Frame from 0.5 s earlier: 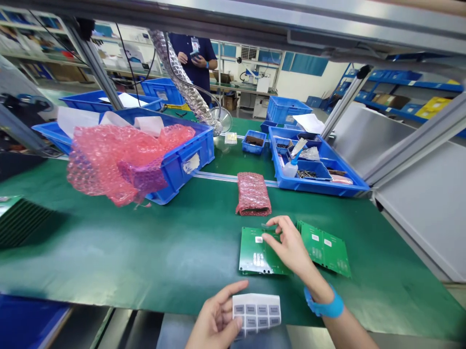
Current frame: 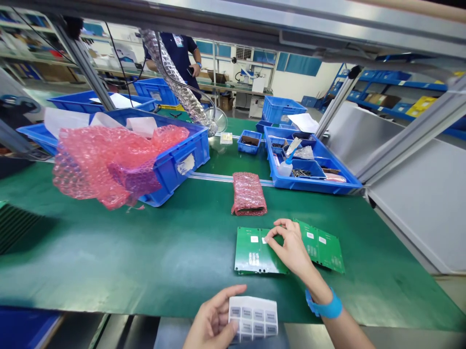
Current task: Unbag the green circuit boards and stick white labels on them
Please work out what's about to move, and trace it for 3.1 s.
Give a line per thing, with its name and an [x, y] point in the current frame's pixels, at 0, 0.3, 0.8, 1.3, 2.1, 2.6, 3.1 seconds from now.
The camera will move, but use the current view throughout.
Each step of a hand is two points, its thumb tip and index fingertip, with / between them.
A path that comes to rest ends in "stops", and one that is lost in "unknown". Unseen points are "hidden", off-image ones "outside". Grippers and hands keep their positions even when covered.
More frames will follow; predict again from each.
sheet of white labels: [253, 318] [251, 315] [246, 309] [231, 318] [236, 314] [238, 332] [233, 320]
green circuit board: [260, 249] [258, 249] [320, 246] [322, 263] stops
green circuit board: hidden hidden [263, 251] [289, 218] [262, 248] stops
small white label: [254, 238] [253, 238] hidden hidden [314, 242] stops
small white label: [265, 239] hidden hidden hidden [326, 246] stops
right hand: [270, 236]/[269, 237] [251, 278]/[254, 225] [298, 255]/[298, 231] [304, 208]/[295, 203] [244, 312]/[251, 319] [250, 322]/[257, 334] [248, 308]/[255, 323]

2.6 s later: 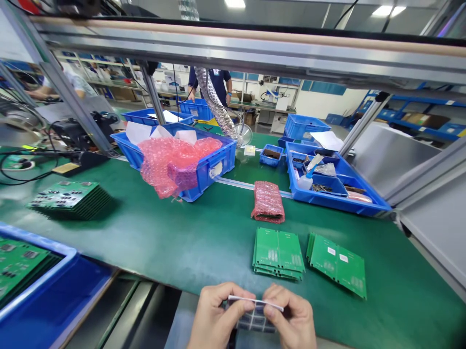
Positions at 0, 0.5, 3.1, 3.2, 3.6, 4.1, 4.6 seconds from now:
sheet of white labels: [255, 312] [250, 303] hidden [260, 312] [266, 321] [257, 317] [263, 318]
green circuit board: [279, 249] [279, 249] [317, 242] [334, 254] [332, 286] stops
left hand: [255, 298]/[256, 305] [239, 280]/[244, 296] unknown
right hand: [265, 307]/[271, 320] [264, 296]/[269, 313] [303, 267]/[306, 222] [322, 273]/[325, 232] [265, 293]/[259, 292] [258, 297]/[252, 298] [271, 241]/[273, 245]

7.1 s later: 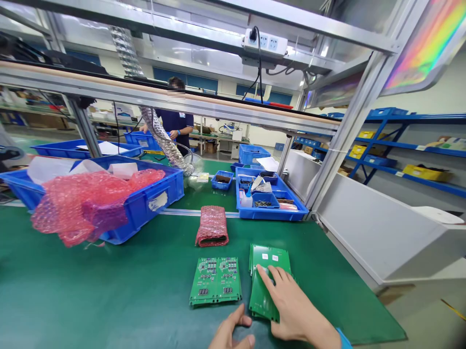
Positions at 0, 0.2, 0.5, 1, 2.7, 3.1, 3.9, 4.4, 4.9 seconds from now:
green circuit board: [271, 293] [275, 291] [275, 287] [271, 258] [269, 246] stops
right hand: [281, 324]/[259, 266] [288, 320]/[261, 265] [288, 314]/[261, 260] [280, 282]/[257, 242] [230, 297]/[217, 290] [235, 251]/[228, 250] [197, 347]/[203, 342] outside [198, 348]/[196, 339]

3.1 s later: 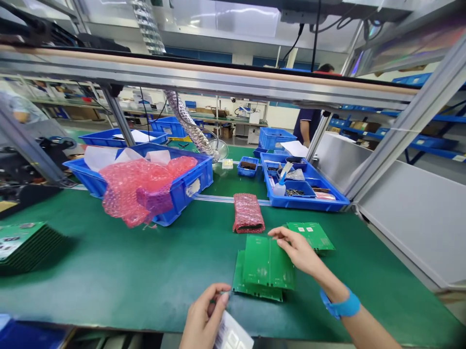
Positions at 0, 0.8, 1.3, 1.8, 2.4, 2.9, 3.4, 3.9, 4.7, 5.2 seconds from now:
sheet of white labels: [234, 335] [247, 336] [248, 338] [247, 338] [246, 333] [243, 336] [257, 342] [257, 346] [253, 335] [258, 322]
green circuit board: [268, 262] [260, 269] [260, 269] [260, 269] [260, 269] [260, 269] [260, 269] [260, 269] [256, 267] [310, 235]
small white label: hidden hidden hidden hidden hidden hidden [255, 256] [255, 257] [254, 255] [279, 241]
small white label: hidden hidden hidden hidden hidden hidden [257, 242] [267, 245] [265, 255] [291, 241]
left hand: [228, 292]/[229, 292] [248, 327]/[247, 325] [247, 333]/[250, 334] [243, 326]/[247, 332] [246, 332]/[252, 331] [239, 319]/[242, 322] [251, 324]/[256, 326] [251, 321]/[254, 330] [247, 318]/[251, 320] [249, 303]/[252, 298]
right hand: [277, 239]/[269, 237] [259, 326]/[261, 321] [260, 328]/[265, 343] [264, 329]/[258, 319] [257, 324]/[255, 303] [258, 325]/[251, 301] [257, 250]/[259, 244] [267, 249]/[266, 249] [260, 289]/[258, 242] [294, 251]/[288, 234]

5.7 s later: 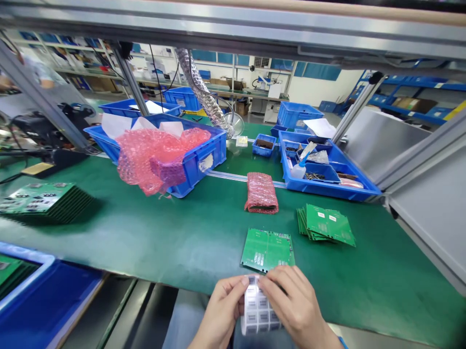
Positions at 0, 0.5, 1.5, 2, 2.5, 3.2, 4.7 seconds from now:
sheet of white labels: [260, 306] [256, 310] [251, 292] [264, 313] [263, 315] [263, 317] [253, 292]
green circuit board: [268, 250] [268, 250] [268, 250] [268, 250] [268, 250] [268, 250] [324, 222]
left hand: [252, 276]/[261, 276] [255, 278]/[263, 277] [254, 276]/[260, 262] [248, 299]/[264, 264] [246, 300]/[264, 262] [244, 298]/[263, 263] [250, 284]/[249, 267]
right hand: [268, 287]/[259, 283] [262, 289]/[251, 271] [260, 280]/[251, 263] [263, 237]/[266, 228] [263, 238]/[264, 231] [268, 235]/[266, 222] [312, 240]/[312, 213]

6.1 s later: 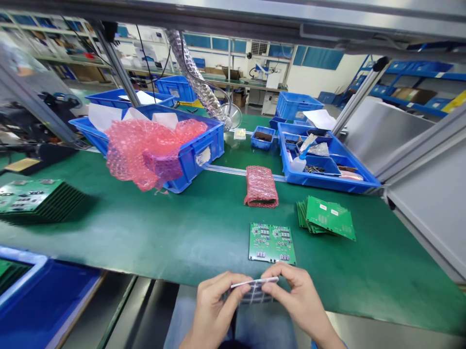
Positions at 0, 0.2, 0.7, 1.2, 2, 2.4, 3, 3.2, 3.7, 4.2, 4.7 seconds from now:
sheet of white labels: [255, 290] [254, 295] [252, 304] [244, 309] [240, 303] [242, 304] [242, 306] [243, 307] [244, 305] [259, 289] [255, 293]
green circuit board: [272, 243] [272, 243] [272, 243] [270, 243] [269, 247] [269, 247] [269, 247] [269, 247] [269, 243] [327, 213] [332, 217]
small white label: hidden hidden hidden hidden [268, 223] [263, 237] [265, 235] [265, 235] [264, 233] [325, 205] [325, 206]
small white label: hidden hidden hidden [249, 240] [266, 208] [262, 221] [275, 230] [276, 236] [274, 233] [337, 210] [337, 211]
left hand: [248, 284]/[254, 287] [247, 283]/[254, 286] [247, 282]/[250, 287] [243, 284]/[242, 294] [237, 282]/[238, 292] [240, 281]/[241, 291] [240, 284]/[242, 294] [242, 284]/[243, 295] [243, 283]/[244, 293] [249, 275]/[254, 271] [251, 273]/[260, 270]
right hand: [262, 282]/[263, 282] [262, 279]/[266, 292] [269, 294]/[261, 296] [265, 259]/[253, 240] [268, 224]/[265, 213] [264, 235]/[265, 226] [277, 229]/[278, 234] [277, 234]/[278, 240] [267, 252]/[270, 220] [318, 224]/[326, 197] [263, 276]/[256, 272]

